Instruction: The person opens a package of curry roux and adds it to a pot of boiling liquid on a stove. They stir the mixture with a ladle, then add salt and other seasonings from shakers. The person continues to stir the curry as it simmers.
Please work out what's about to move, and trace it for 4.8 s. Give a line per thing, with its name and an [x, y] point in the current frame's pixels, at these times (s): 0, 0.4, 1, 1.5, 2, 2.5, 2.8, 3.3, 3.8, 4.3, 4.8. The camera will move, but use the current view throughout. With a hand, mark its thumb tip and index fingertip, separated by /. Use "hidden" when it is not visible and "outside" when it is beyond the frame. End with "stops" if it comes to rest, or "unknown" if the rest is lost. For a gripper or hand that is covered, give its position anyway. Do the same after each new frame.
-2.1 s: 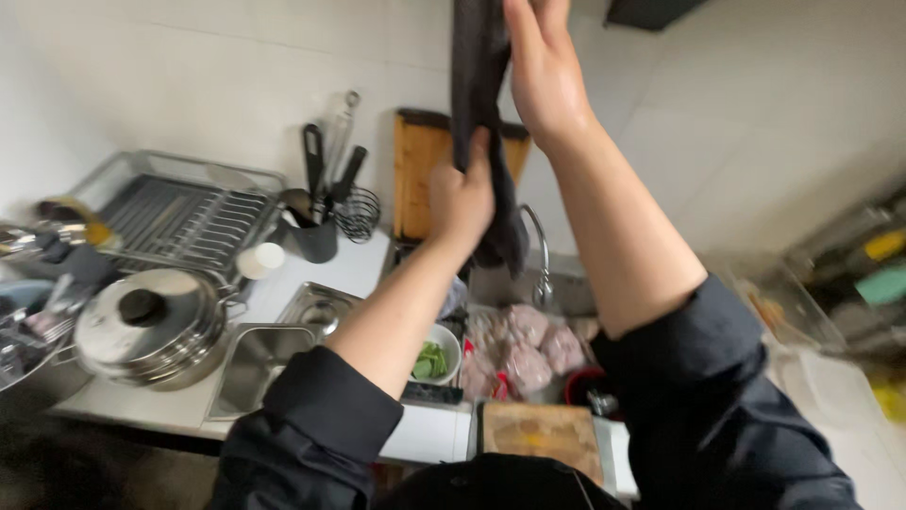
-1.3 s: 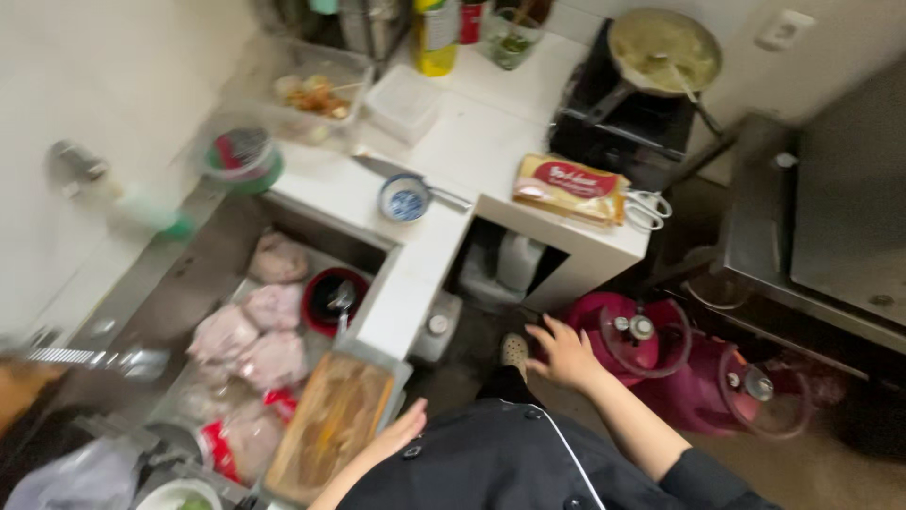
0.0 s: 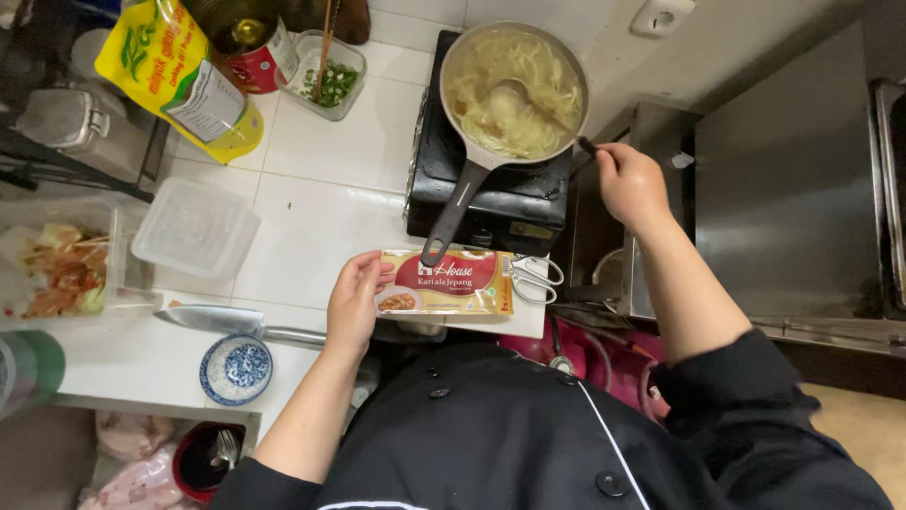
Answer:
metal ladle with black handle: [555, 123] [558, 150] [565, 104] [569, 57] [562, 58] [537, 72] [543, 96] [589, 103] [588, 86] [574, 93] [571, 107]
left hand: [373, 265]/[381, 255] [377, 252]/[387, 247] [370, 248]/[380, 243] [354, 242]/[363, 236] [352, 250]/[363, 244] [371, 237]/[382, 231] [368, 241]/[379, 235] [371, 238]/[383, 232] [359, 222]/[371, 216] [361, 229]/[374, 225] [336, 227]/[348, 221]
right hand: [600, 153]/[599, 147] [598, 207]/[598, 186] [614, 130]/[613, 128] [598, 82]/[599, 79] [603, 68]/[604, 71] [573, 78]/[568, 78] [592, 99]/[587, 99] [607, 132]/[607, 128] [629, 106]/[625, 108] [612, 102]/[610, 104] [628, 131]/[624, 132]

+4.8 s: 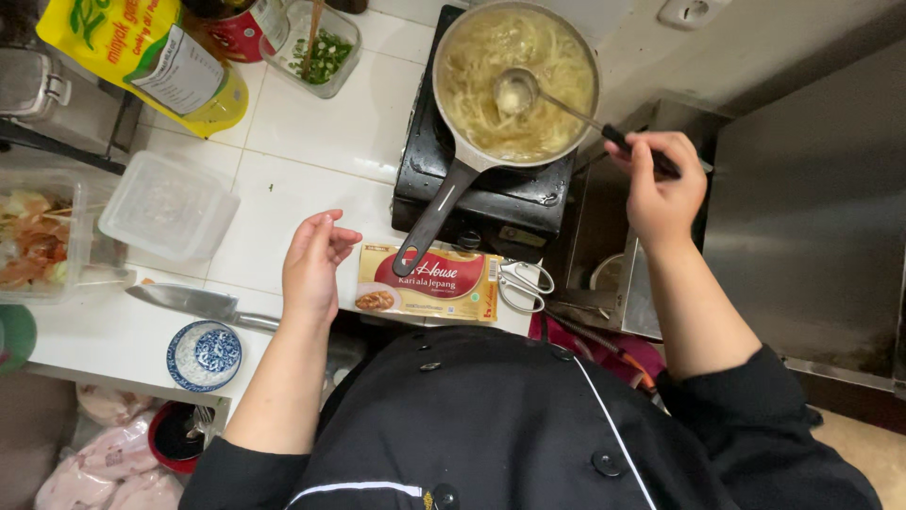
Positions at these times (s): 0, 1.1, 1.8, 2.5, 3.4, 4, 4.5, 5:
metal ladle with black handle: [578, 115] [588, 77] [566, 77] [528, 85] [578, 123] [566, 143] [594, 85] [599, 118]
left hand: [326, 220]/[339, 214] [333, 225]/[348, 221] [338, 227]/[353, 223] [338, 227]/[353, 222] [342, 224]/[356, 219] stops
right hand: [637, 143]/[633, 144] [642, 88]/[637, 90] [604, 84]/[600, 82] [556, 112]/[557, 109] [624, 167]/[625, 171] [599, 190]/[600, 186] [614, 127]/[617, 123] [663, 105]/[659, 112]

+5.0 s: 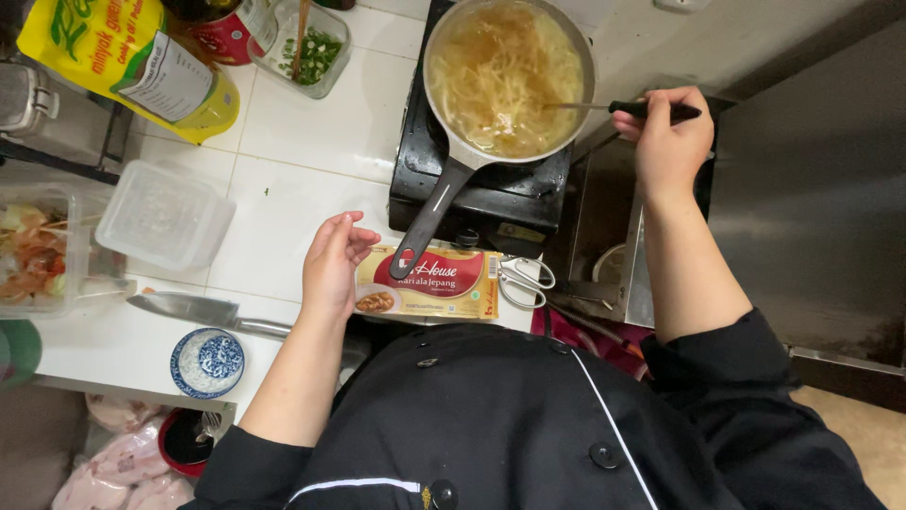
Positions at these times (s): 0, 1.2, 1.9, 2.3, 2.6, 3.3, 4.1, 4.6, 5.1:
metal ladle with black handle: [595, 106] [576, 87] [568, 100] [583, 114] [577, 140] [554, 82] [536, 72] [562, 74] [598, 89]
right hand: [658, 92]/[654, 98] [642, 84]/[635, 88] [609, 122]/[609, 122] [652, 129]/[646, 131] [629, 170]/[627, 166] [585, 126]/[586, 118] [578, 58]/[575, 64] [613, 93]/[613, 94] [615, 127]/[617, 125]

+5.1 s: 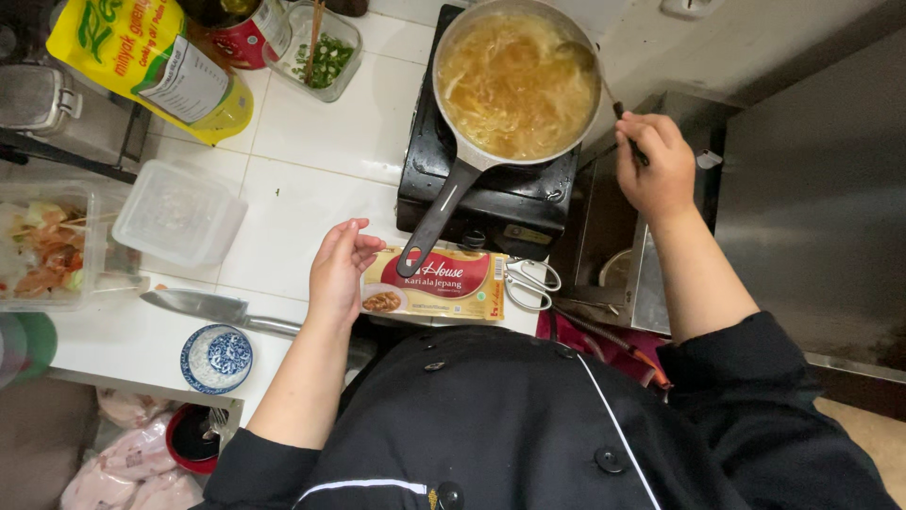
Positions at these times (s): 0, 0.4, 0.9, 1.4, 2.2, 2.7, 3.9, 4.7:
metal ladle with black handle: [606, 91] [615, 122] [589, 145] [545, 138] [550, 64] [551, 89] [530, 118] [552, 114]
right hand: [623, 129]/[625, 127] [667, 114]/[665, 124] [623, 184]/[625, 183] [566, 194]/[569, 185] [573, 101]/[575, 92] [596, 77]/[594, 90] [568, 176]/[561, 165] [578, 169]/[574, 159]

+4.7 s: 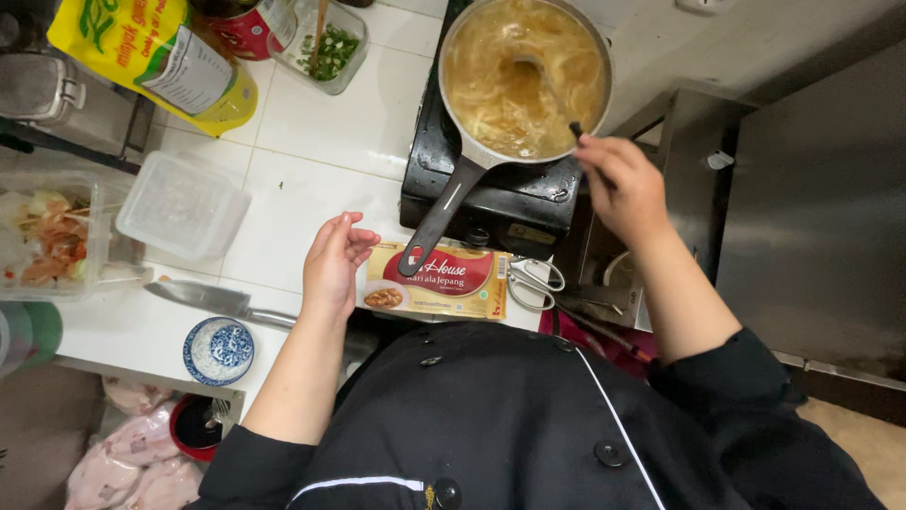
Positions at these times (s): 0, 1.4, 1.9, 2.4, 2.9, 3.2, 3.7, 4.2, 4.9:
metal ladle with black handle: [561, 106] [595, 92] [575, 66] [572, 55] [544, 56] [556, 81] [561, 125] [540, 134] [538, 79]
right hand: [585, 162]/[582, 152] [651, 109]/[650, 112] [602, 98]/[603, 101] [625, 68]/[622, 73] [572, 88]/[570, 87] [603, 67]/[595, 77] [597, 180]/[596, 178] [570, 194]/[567, 186] [557, 143]/[552, 130]

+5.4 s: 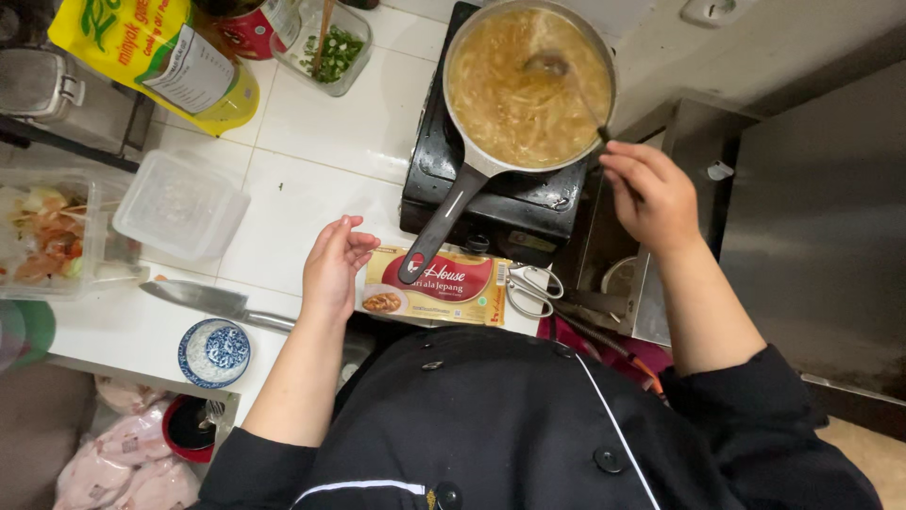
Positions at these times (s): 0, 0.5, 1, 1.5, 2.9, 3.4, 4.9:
metal ladle with black handle: [587, 108] [611, 112] [610, 136] [598, 173] [546, 67] [509, 107] [559, 112]
right hand: [608, 169]/[607, 158] [620, 163]/[621, 155] [663, 144]/[654, 149] [644, 240]/[626, 229] [566, 132]/[564, 121] [541, 169]/[534, 157] [589, 164]/[585, 157]

